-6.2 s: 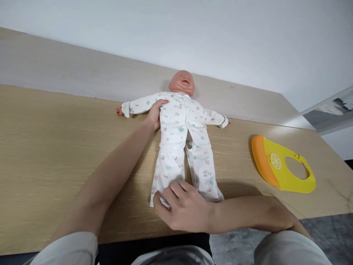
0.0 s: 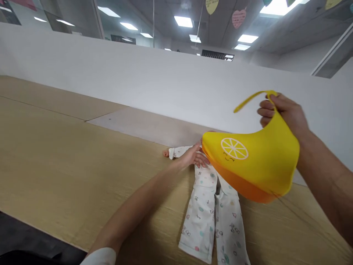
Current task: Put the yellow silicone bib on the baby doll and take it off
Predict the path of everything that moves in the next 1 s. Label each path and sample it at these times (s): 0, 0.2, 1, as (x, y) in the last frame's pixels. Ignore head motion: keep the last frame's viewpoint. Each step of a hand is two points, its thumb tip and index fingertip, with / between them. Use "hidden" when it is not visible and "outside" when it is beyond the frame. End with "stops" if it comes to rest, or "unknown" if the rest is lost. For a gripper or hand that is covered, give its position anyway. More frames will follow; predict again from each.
yellow silicone bib: (251, 160) (237, 154) (225, 160)
left hand: (199, 141)/(208, 155) (193, 137)/(204, 145) (212, 141)/(207, 135)
right hand: (269, 100)/(274, 102) (246, 99)/(251, 101) (283, 94)/(282, 99)

